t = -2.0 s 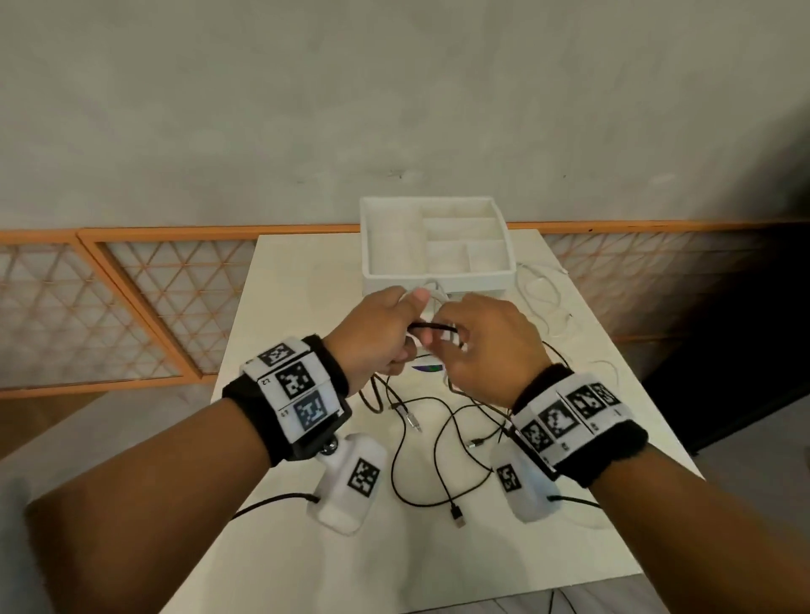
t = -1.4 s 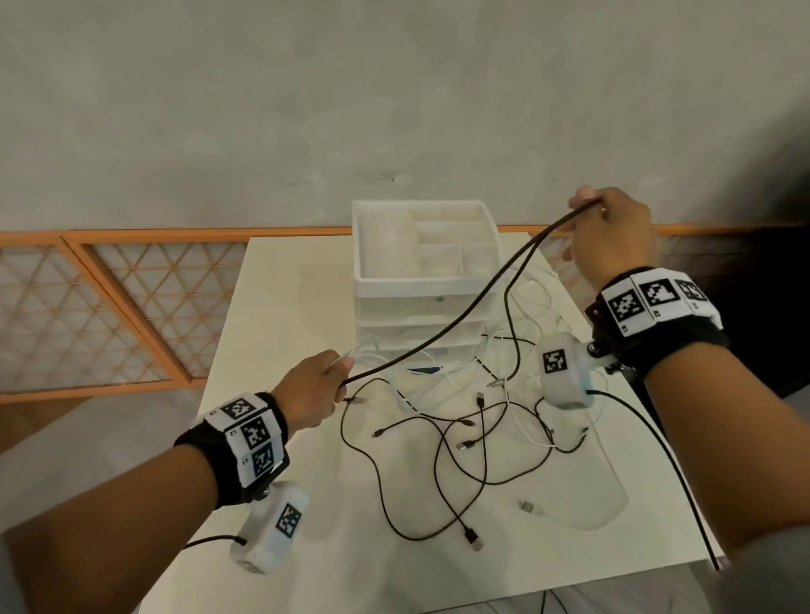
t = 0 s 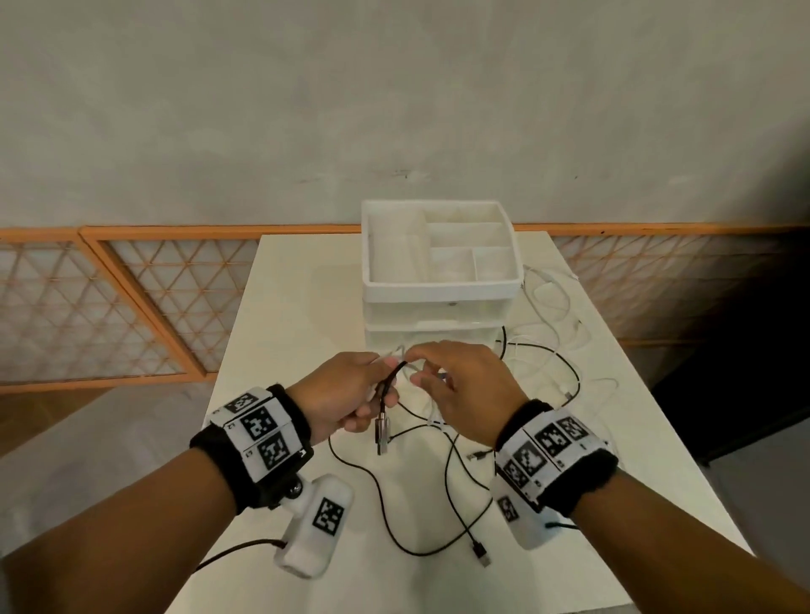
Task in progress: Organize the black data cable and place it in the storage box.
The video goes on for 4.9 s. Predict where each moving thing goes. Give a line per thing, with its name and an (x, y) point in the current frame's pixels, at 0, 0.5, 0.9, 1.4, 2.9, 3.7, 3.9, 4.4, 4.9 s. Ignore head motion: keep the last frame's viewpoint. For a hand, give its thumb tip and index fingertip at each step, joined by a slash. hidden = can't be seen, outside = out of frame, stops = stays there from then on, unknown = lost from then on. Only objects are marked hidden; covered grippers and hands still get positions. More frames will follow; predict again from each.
bundle of black and white data cables: (405, 367) (409, 374) (417, 394) (416, 393) (417, 377) (409, 370) (408, 374) (397, 372) (406, 370)
left hand: (397, 356)/(391, 383) (389, 364)/(386, 393) (416, 392)/(404, 420) (367, 431)/(362, 445) (398, 373)/(397, 399) (374, 365)/(349, 389) (362, 351)/(337, 388) (340, 350)/(328, 382) (361, 344)/(359, 385)
right hand: (409, 378)/(400, 357) (424, 372)/(429, 374) (420, 401)/(425, 396) (449, 378)/(455, 381) (397, 445)/(397, 437) (510, 360)/(509, 369) (541, 273)/(541, 288) (578, 243)/(575, 250) (546, 241)/(565, 225)

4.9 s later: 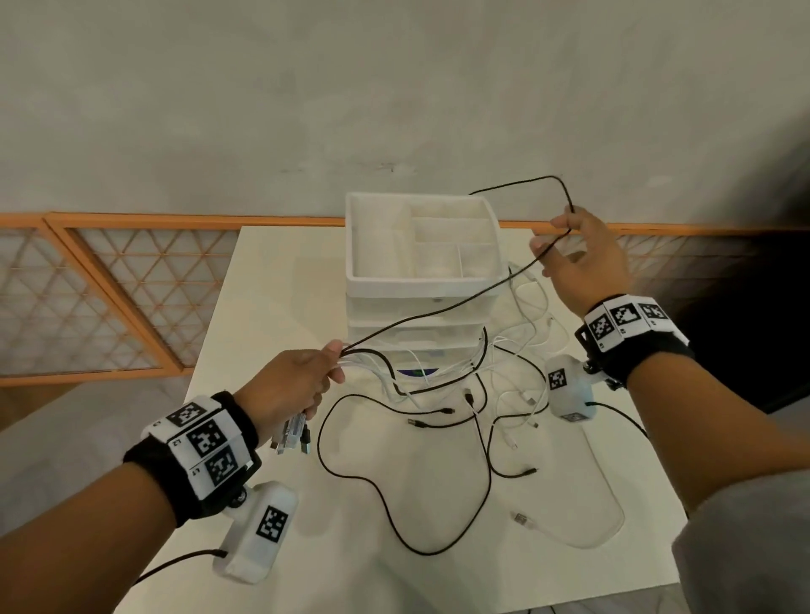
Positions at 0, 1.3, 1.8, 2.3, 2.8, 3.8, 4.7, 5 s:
bundle of black and white data cables: (390, 367) (401, 394) (402, 366) (400, 366) (418, 381) (385, 358) (400, 364) (406, 371)
left hand: (343, 340)/(341, 381) (356, 401)/(335, 424) (353, 365)/(359, 385) (331, 361)/(340, 373) (403, 386)/(397, 413) (327, 328)/(313, 354) (345, 344)/(342, 359) (357, 364)/(353, 380)
right hand: (531, 239)/(550, 223) (471, 488)/(477, 480) (474, 386)/(464, 395) (487, 409)/(482, 432) (442, 373)/(437, 390) (543, 257)/(547, 280) (513, 391)/(502, 387) (458, 447)/(450, 426)

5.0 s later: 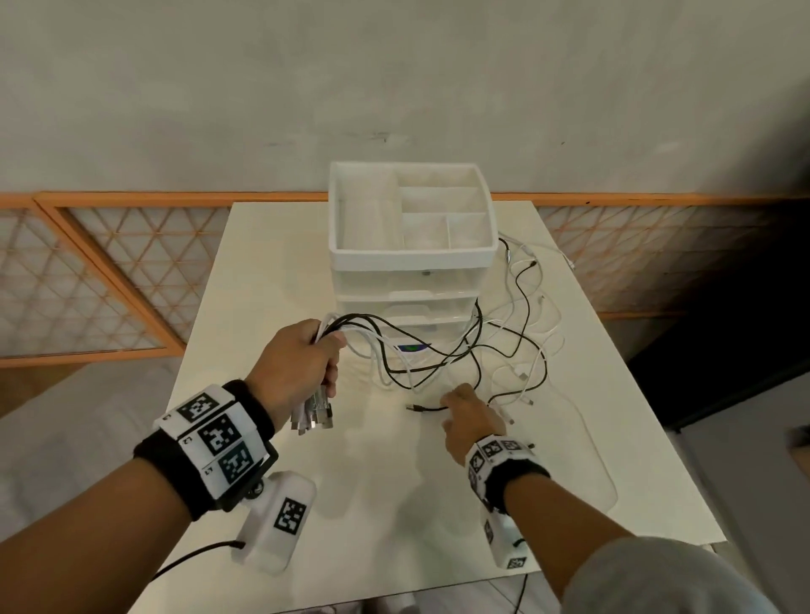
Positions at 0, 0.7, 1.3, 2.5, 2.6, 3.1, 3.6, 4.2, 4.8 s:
bundle of black and white data cables: (390, 344) (382, 357) (354, 318) (376, 335) (371, 321) (376, 336) (376, 340) (382, 333) (375, 320)
left hand: (339, 338)/(334, 354) (329, 356)/(326, 374) (316, 321)/(324, 336) (312, 297)/(304, 327) (297, 278)/(295, 307) (300, 299)/(299, 327) (319, 326)/(309, 343) (328, 323)/(319, 342) (354, 313)/(370, 324)
right hand: (449, 421)/(441, 400) (420, 444)/(409, 436) (359, 364)/(351, 371) (482, 252)/(491, 255) (508, 294)/(518, 294) (557, 241)/(550, 251) (537, 274)/(532, 216) (424, 369)/(421, 373) (418, 310)/(405, 313)

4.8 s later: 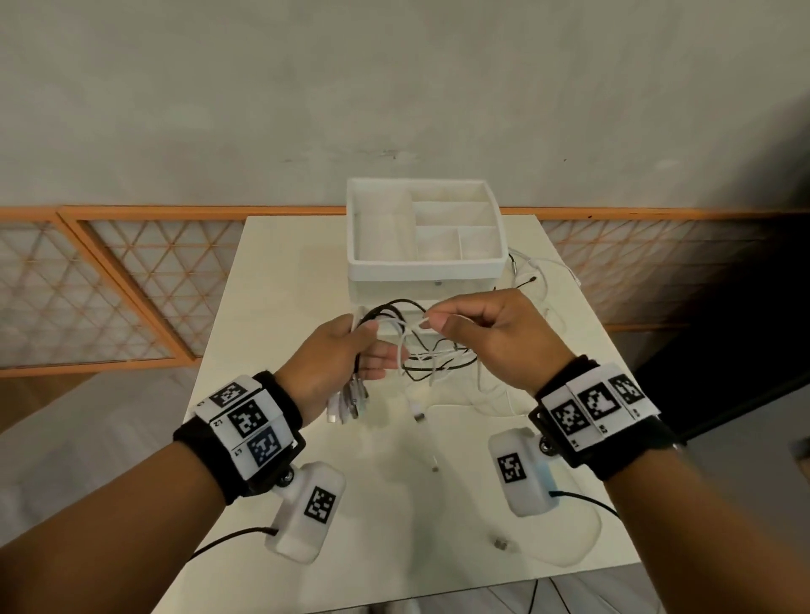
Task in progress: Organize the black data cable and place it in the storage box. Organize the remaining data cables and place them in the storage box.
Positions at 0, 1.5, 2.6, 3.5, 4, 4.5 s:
bundle of black and white data cables: (395, 327) (392, 355) (422, 338) (399, 356) (403, 348) (410, 323)
left hand: (374, 320)/(388, 331) (326, 326)/(312, 349) (402, 321)/(406, 333) (374, 343)/(374, 359) (402, 340)/(408, 363) (368, 274)/(348, 338)
right hand: (436, 317)/(424, 319) (523, 246)/(546, 237) (478, 321)/(465, 308) (462, 332)/(440, 279) (406, 370)/(402, 378) (439, 376)/(462, 385)

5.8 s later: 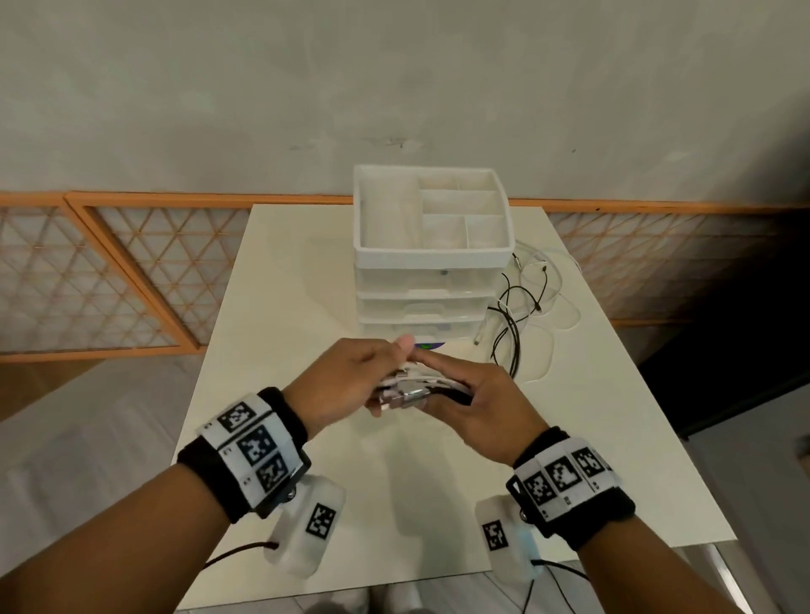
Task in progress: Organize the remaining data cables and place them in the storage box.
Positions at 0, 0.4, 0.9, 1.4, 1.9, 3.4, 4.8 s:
bundle of black and white data cables: (424, 386) (432, 382) (421, 362) (420, 373) (431, 372) (424, 326) (417, 322)
left hand: (416, 340)/(425, 375) (470, 409)/(446, 332) (422, 348)/(411, 317) (401, 335)/(389, 363) (439, 323)/(413, 380) (365, 246)/(340, 294) (334, 233)/(331, 276)
right hand: (415, 395)/(403, 349) (427, 403)/(413, 341) (436, 365)/(420, 341) (411, 376)/(402, 361) (411, 384)/(416, 376) (593, 250)/(585, 243) (699, 175)/(657, 188)

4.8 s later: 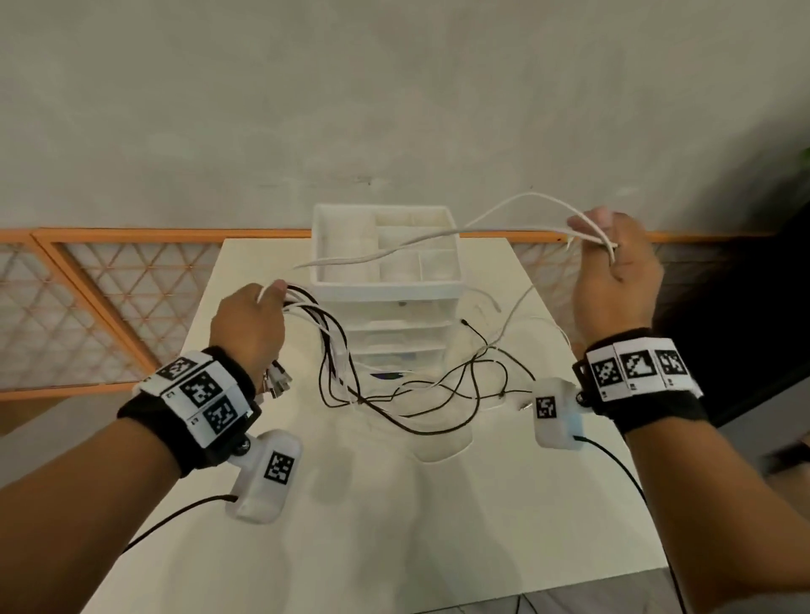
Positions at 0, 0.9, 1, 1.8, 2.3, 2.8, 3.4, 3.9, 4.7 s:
bundle of black and white data cables: (361, 354) (340, 384) (335, 386) (306, 366) (315, 329) (296, 339) (316, 340) (346, 309) (302, 364)
left hand: (282, 271)/(282, 311) (293, 337)/(286, 375) (291, 330)/(275, 369) (293, 333)/(274, 381) (195, 239)/(195, 271) (228, 252)/(254, 295) (291, 302)/(299, 344) (230, 250)/(227, 275) (293, 334)/(270, 365)
right hand: (602, 218)/(573, 228) (587, 214)/(560, 220) (563, 247)/(554, 246) (316, 365)/(311, 355) (417, 417)/(429, 444) (436, 391)/(432, 383) (331, 360)/(332, 372) (489, 380)/(502, 349) (328, 352)/(325, 349)

